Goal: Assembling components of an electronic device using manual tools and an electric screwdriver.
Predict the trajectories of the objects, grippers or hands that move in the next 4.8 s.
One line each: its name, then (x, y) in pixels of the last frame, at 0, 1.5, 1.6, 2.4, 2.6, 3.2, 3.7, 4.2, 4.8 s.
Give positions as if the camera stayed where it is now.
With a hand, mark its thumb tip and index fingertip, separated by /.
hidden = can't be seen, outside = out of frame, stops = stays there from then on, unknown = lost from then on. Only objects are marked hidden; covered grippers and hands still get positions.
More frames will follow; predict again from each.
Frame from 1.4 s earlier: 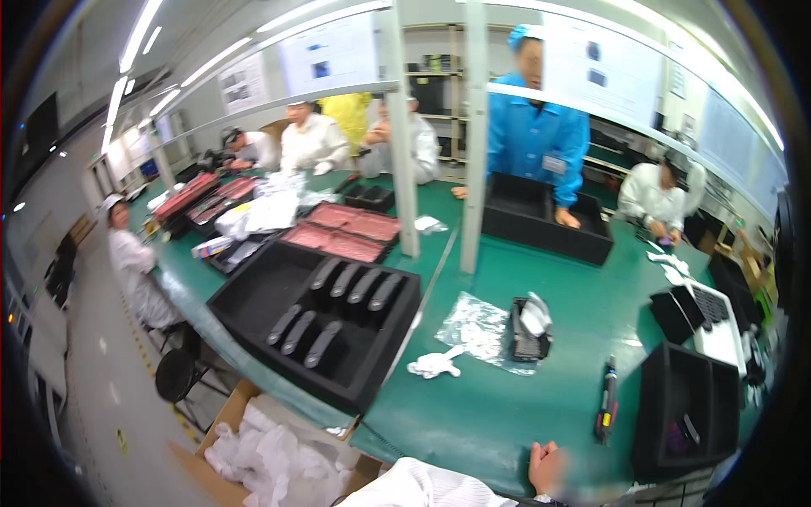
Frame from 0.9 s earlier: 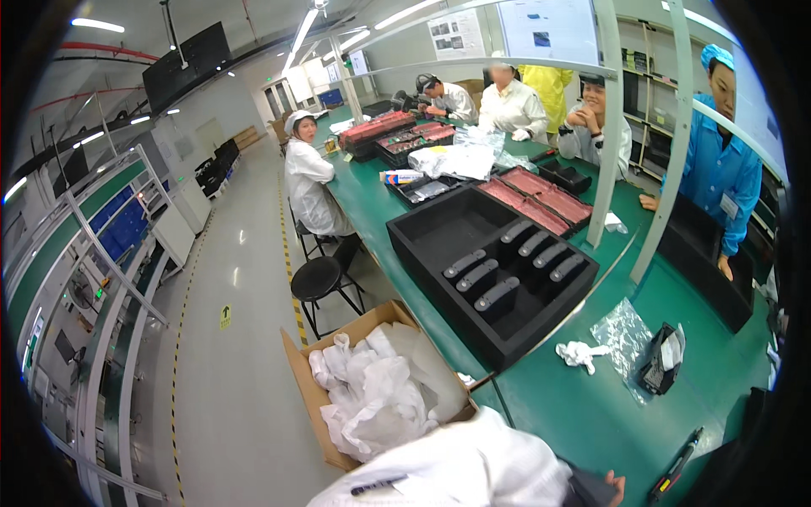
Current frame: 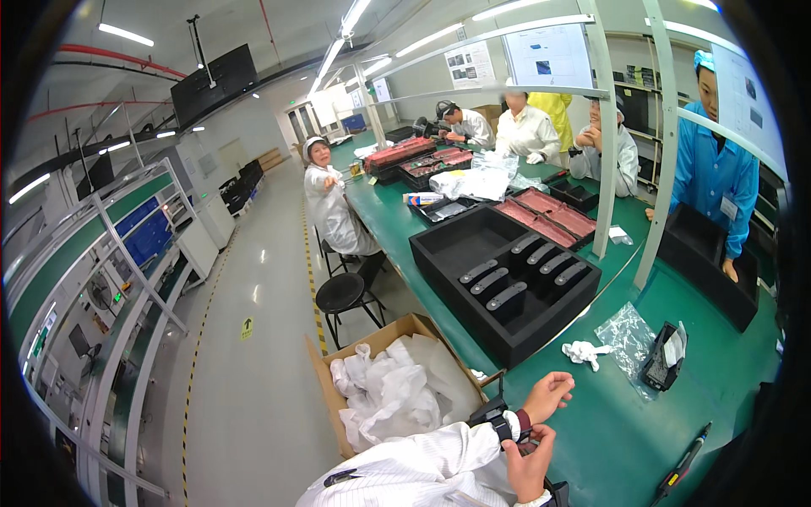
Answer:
dark red wristband: (523, 425) (517, 442) (515, 441) (519, 437) (517, 437) (506, 436) (505, 440) (504, 446) (551, 428)
left hand: (570, 380)/(570, 379) (542, 453)/(560, 435) (542, 453)/(559, 435) (539, 441)/(554, 424) (538, 439)/(551, 420) (528, 449)/(545, 425) (530, 442)/(539, 422) (528, 446)/(533, 424) (511, 448)/(523, 424)
right hand: (509, 441)/(531, 431) (530, 453)/(533, 445) (529, 453)/(533, 445) (528, 449)/(539, 438) (528, 447)/(539, 439) (519, 451)/(534, 443) (513, 451)/(525, 441) (512, 451)/(514, 442) (540, 439)/(544, 432)

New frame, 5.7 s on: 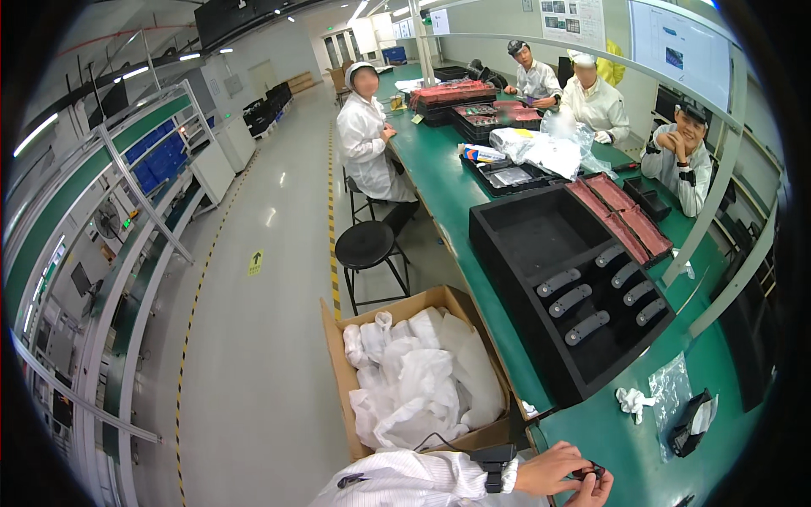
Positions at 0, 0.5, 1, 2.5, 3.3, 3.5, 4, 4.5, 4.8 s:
dark red wristband: (588, 472) (579, 467) (579, 470) (588, 432) (594, 435) (597, 439) (600, 429) (587, 450) (576, 475)
left hand: (576, 487)/(588, 468) (569, 480)/(572, 472) (573, 478)/(583, 467) (583, 441)/(585, 432) (588, 445)/(590, 435) (591, 448)/(594, 438) (591, 448)/(605, 431) (581, 469)/(592, 447) (565, 481)/(579, 471)
right hand: (591, 475)/(595, 469) (578, 471)/(578, 468) (578, 478)/(579, 472) outside outside outside outside outside (559, 480)/(571, 473)

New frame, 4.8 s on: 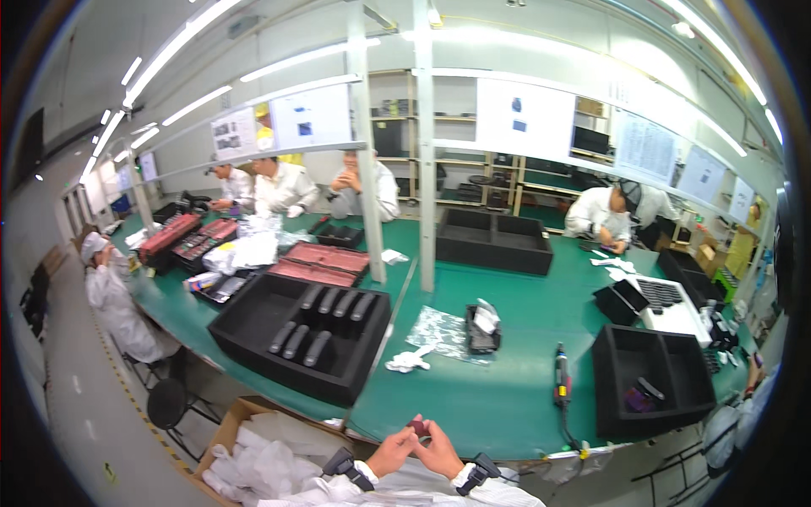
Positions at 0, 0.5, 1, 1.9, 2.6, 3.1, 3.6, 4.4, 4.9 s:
dark red wristband: (418, 428) (367, 481) (362, 441) (395, 447) (396, 440) stops
left hand: (413, 438)/(420, 425) (362, 487)/(370, 483) (358, 431)/(346, 417) (415, 403)/(412, 397) (419, 414)/(415, 409) (427, 418)/(425, 414) stops
right hand: (406, 440)/(412, 431) (372, 491)/(365, 483) (374, 458)/(372, 447) (396, 462)/(400, 454) (462, 440)/(462, 435) (465, 437)/(466, 436) (465, 433)/(466, 433) (465, 435)/(465, 435) (420, 457)/(408, 446)

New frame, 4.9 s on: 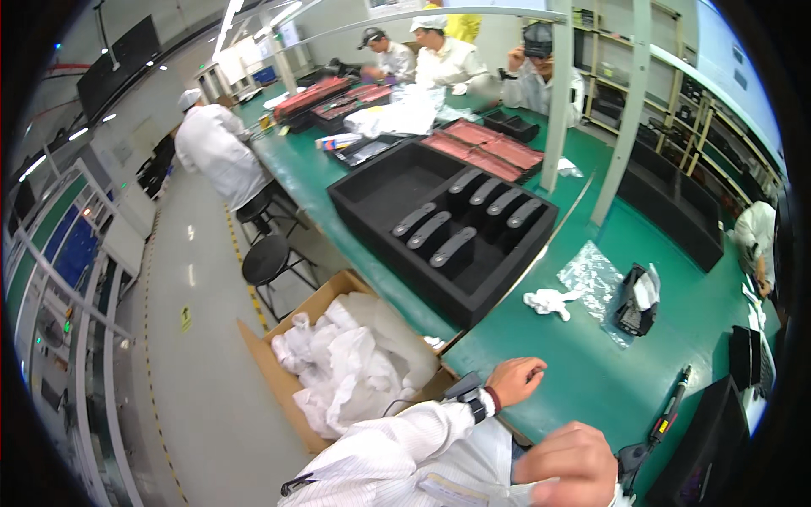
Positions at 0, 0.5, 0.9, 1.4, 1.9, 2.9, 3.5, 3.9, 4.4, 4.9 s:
white foam wrapping sheet: (352, 376) (352, 376) (352, 376) (347, 375) (355, 391) (297, 354) (379, 379) (377, 355) (364, 368) (346, 386)
left hand: (535, 373)/(536, 366) (539, 366)/(539, 359) (509, 405)/(512, 391) (345, 374)/(313, 363) (401, 387)/(378, 382) (304, 351)/(304, 334) (403, 412)/(398, 381) (343, 400)/(349, 383) (368, 388)/(380, 381) (321, 385)/(351, 365)
right hand: (519, 493)/(518, 487) outside (520, 407)/(525, 391) (451, 384)/(451, 357) (448, 390)/(453, 364) (368, 387)/(384, 338) (379, 387)/(391, 357) (391, 372)/(407, 328) (377, 406)/(382, 386) (350, 399)/(351, 390)

